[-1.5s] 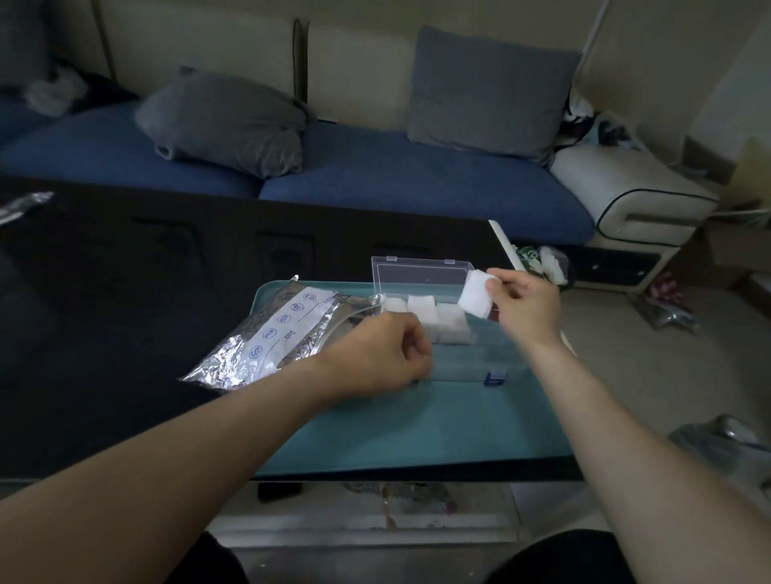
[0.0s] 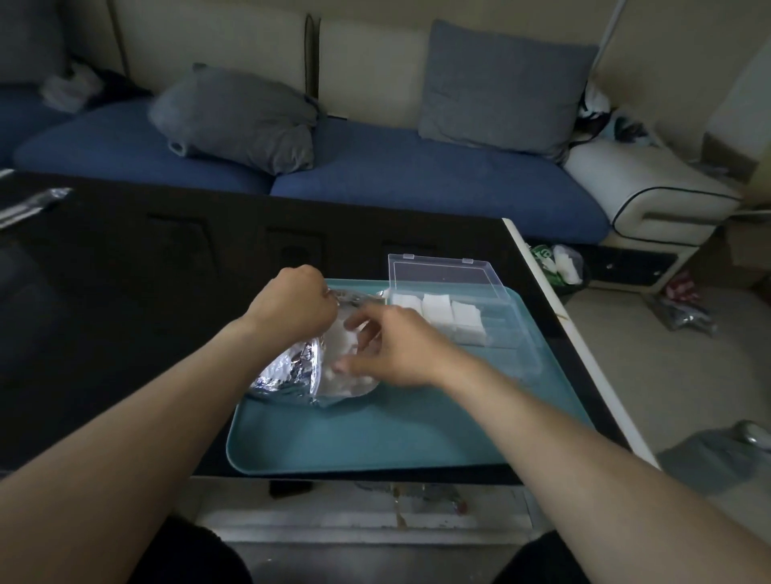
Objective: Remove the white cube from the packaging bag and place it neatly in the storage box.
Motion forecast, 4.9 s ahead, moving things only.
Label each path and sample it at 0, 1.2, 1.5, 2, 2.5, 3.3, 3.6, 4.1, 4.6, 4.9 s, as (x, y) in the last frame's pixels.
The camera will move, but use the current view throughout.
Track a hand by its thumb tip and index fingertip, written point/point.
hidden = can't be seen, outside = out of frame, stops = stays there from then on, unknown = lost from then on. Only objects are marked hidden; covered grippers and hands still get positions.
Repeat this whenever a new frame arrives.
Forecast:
silver foil packaging bag: (304, 359) (306, 364) (305, 364) (305, 364) (316, 366) (318, 368) (322, 364) (293, 335) stops
stack of white square pads: hidden hidden hidden (348, 337) (373, 318) (418, 320) (442, 303) (427, 314) (409, 299) (413, 306)
left hand: (323, 293)/(316, 309) (340, 295)/(326, 307) (334, 302)/(323, 311) (328, 295)/(325, 307) (359, 301)/(343, 297) (361, 322)/(344, 301) (366, 336)/(342, 288) (436, 292)/(420, 276) (402, 319)/(423, 296) (409, 316)/(417, 304)
right hand: (333, 366)/(346, 329) (338, 351)/(340, 318) (336, 352)/(340, 327) (335, 354)/(338, 346) (363, 325)/(367, 321) (434, 311)/(433, 315) (458, 295)/(458, 297) (432, 293)/(426, 282) (429, 300)/(437, 288) (428, 306)/(433, 286)

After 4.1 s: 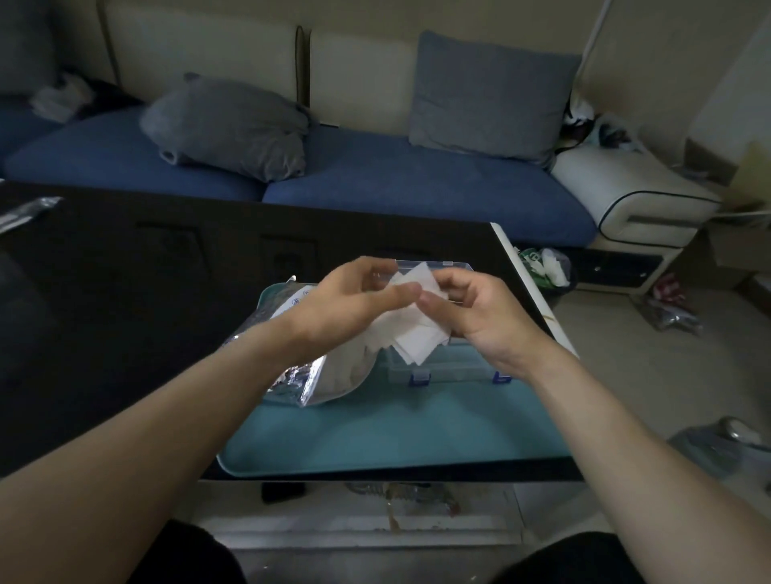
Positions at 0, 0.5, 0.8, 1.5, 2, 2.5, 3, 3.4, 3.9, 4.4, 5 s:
stack of white square pads: (413, 315) (396, 301) (401, 308) (406, 298) (384, 270) (385, 268) (394, 275) (391, 279) (383, 271) (387, 263) (412, 288)
left hand: (421, 294)/(406, 279) (389, 321)/(410, 299) (396, 318)/(404, 306) (390, 322)/(401, 305) (378, 272)/(382, 254) (373, 274)/(376, 256) (384, 270)/(398, 263) (388, 277)/(385, 266) (369, 269)/(369, 266) (390, 283)/(389, 268) (399, 311)/(411, 298)
right hand: (418, 295)/(412, 284) (415, 302)/(423, 290) (415, 309)/(419, 289) (431, 287)/(440, 280) (402, 285)/(406, 295) (416, 270)/(420, 290) (407, 274)/(420, 281) (407, 284)/(412, 297) (413, 279)/(419, 285) (383, 289)/(410, 297) (436, 272)/(435, 274)

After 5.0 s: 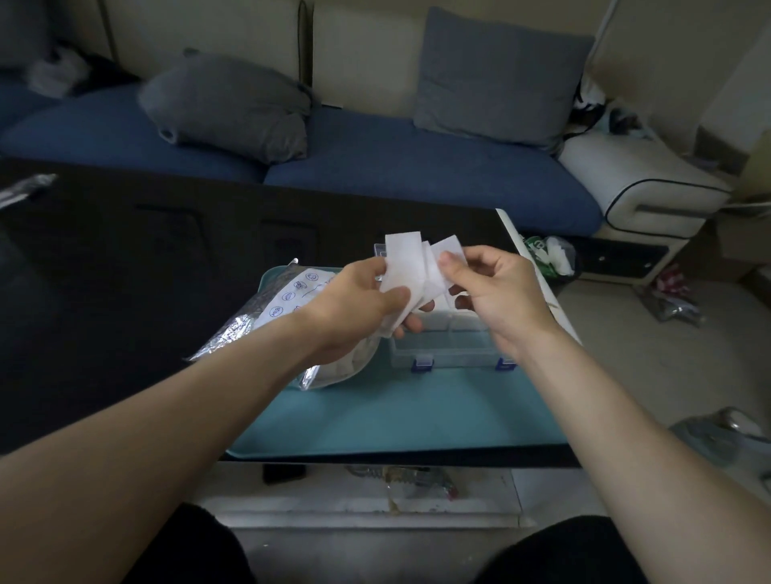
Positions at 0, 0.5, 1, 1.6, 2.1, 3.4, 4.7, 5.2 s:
stack of white square pads: (417, 271) (416, 278) (407, 296) (411, 292) (398, 305) (400, 317) (393, 284) (394, 287)
left hand: (403, 294)/(416, 281) (385, 264)/(408, 267) (402, 287)/(401, 267) (401, 308)/(408, 282) (403, 268)/(423, 284) (423, 309)/(422, 296) (367, 241)/(379, 244) (409, 274)/(402, 269)
right hand: (442, 255)/(441, 257) (441, 262)/(437, 259) (427, 287)/(428, 279) (447, 263)/(443, 258) (418, 264)/(429, 263) (468, 254)/(464, 250) (415, 292)/(412, 296) (410, 288)/(402, 284)

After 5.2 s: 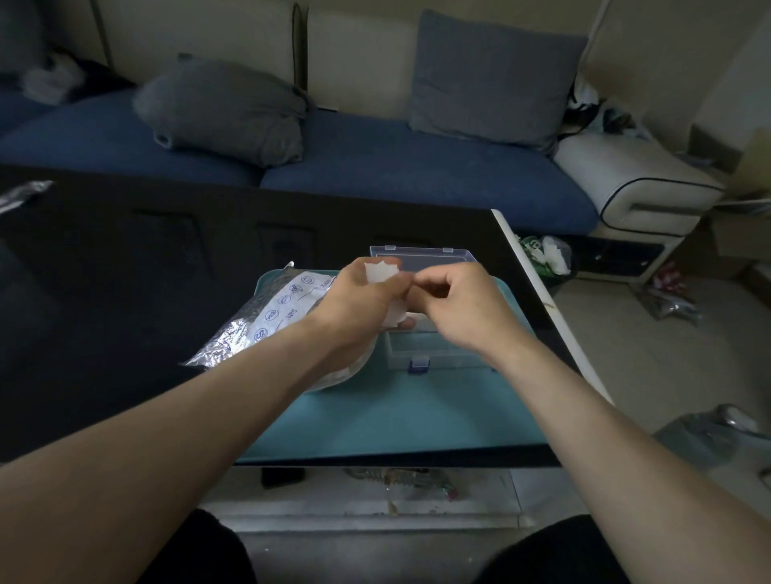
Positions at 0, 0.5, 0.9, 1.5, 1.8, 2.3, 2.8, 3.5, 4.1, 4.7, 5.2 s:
stack of white square pads: (388, 289) (394, 303) (399, 309) (397, 313) (395, 321) (391, 330) (387, 352) (483, 286) (456, 297) stops
left hand: (403, 277)/(397, 271) (420, 311)/(419, 291) (426, 309)/(429, 291) (433, 315)/(437, 302) (433, 308)/(436, 303) (424, 321)/(430, 305) (424, 363)/(422, 333) (432, 332)/(431, 305) (442, 360)/(432, 314) (440, 362)/(432, 314) (439, 304)/(432, 285)
right hand: (404, 290)/(396, 286) (380, 345)/(382, 281) (373, 348)/(372, 281) (381, 358)/(383, 293) (374, 365)/(380, 293) (367, 376)/(372, 314) (403, 383)/(389, 345) (498, 269)/(482, 257) (467, 288)/(469, 278) (466, 291)/(466, 282) (471, 290)/(445, 285)

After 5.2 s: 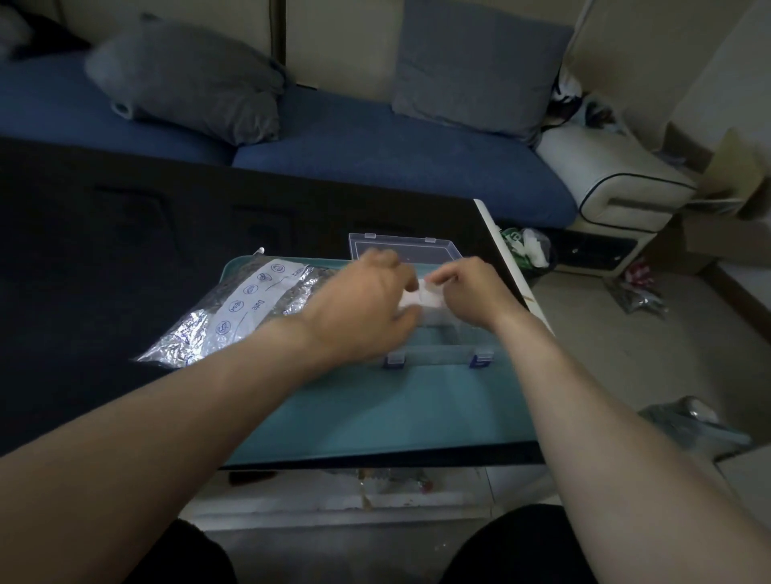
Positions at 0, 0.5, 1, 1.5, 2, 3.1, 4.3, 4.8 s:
silver foil packaging bag: (251, 313) (268, 341) (250, 339) (254, 341) (236, 312) stops
stack of white square pads: hidden hidden (305, 320) (310, 307) (389, 249) (367, 236) (390, 294) (388, 286)
left hand: (418, 297)/(411, 277) (287, 284)/(281, 288) (262, 290)/(273, 296) (271, 285)/(276, 295) (373, 254)/(350, 219) (331, 232)/(350, 238) (387, 284)/(414, 272) (375, 254)/(411, 269)
right hand: (452, 282)/(425, 276) (329, 340)/(313, 331) (292, 332)/(309, 299) (306, 305)/(311, 303) (378, 250)/(371, 247) (390, 240)/(398, 240) (398, 279)/(401, 264) (401, 275)/(405, 265)

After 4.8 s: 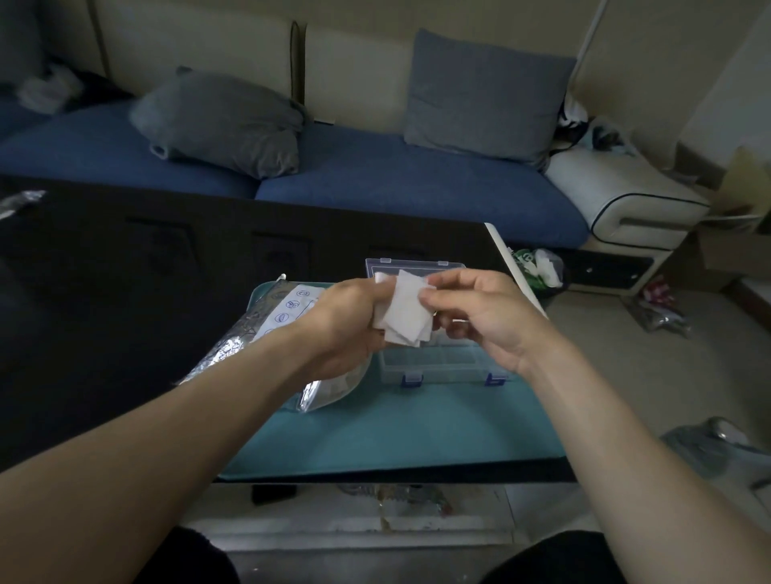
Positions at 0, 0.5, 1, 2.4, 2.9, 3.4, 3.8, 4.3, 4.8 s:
silver foil packaging bag: (277, 331) (277, 331) (277, 331) (277, 331) (277, 331) (292, 358) (282, 358) (288, 360) (310, 358)
stack of white square pads: (405, 308) (386, 307) (378, 324) (387, 309) (341, 262) (314, 295) (313, 294) (314, 296) (345, 280)
stack of white square pads: hidden hidden hidden hidden hidden hidden hidden (363, 325) (403, 303)
left hand: (393, 279)/(425, 292) (407, 301)/(423, 301) (418, 300)/(421, 297) (420, 307)/(428, 307) (376, 289)/(340, 275) (297, 317)/(302, 327) (303, 307)/(307, 322) (305, 307)/(306, 311) (379, 241)/(375, 290)
right hand: (417, 298)/(420, 288) (398, 339)/(396, 251) (370, 356)/(368, 275) (358, 354)/(375, 292) (370, 350)/(373, 332) (313, 379)/(343, 333) (322, 356)/(324, 350) (374, 324)/(388, 318) (417, 308)/(427, 290)

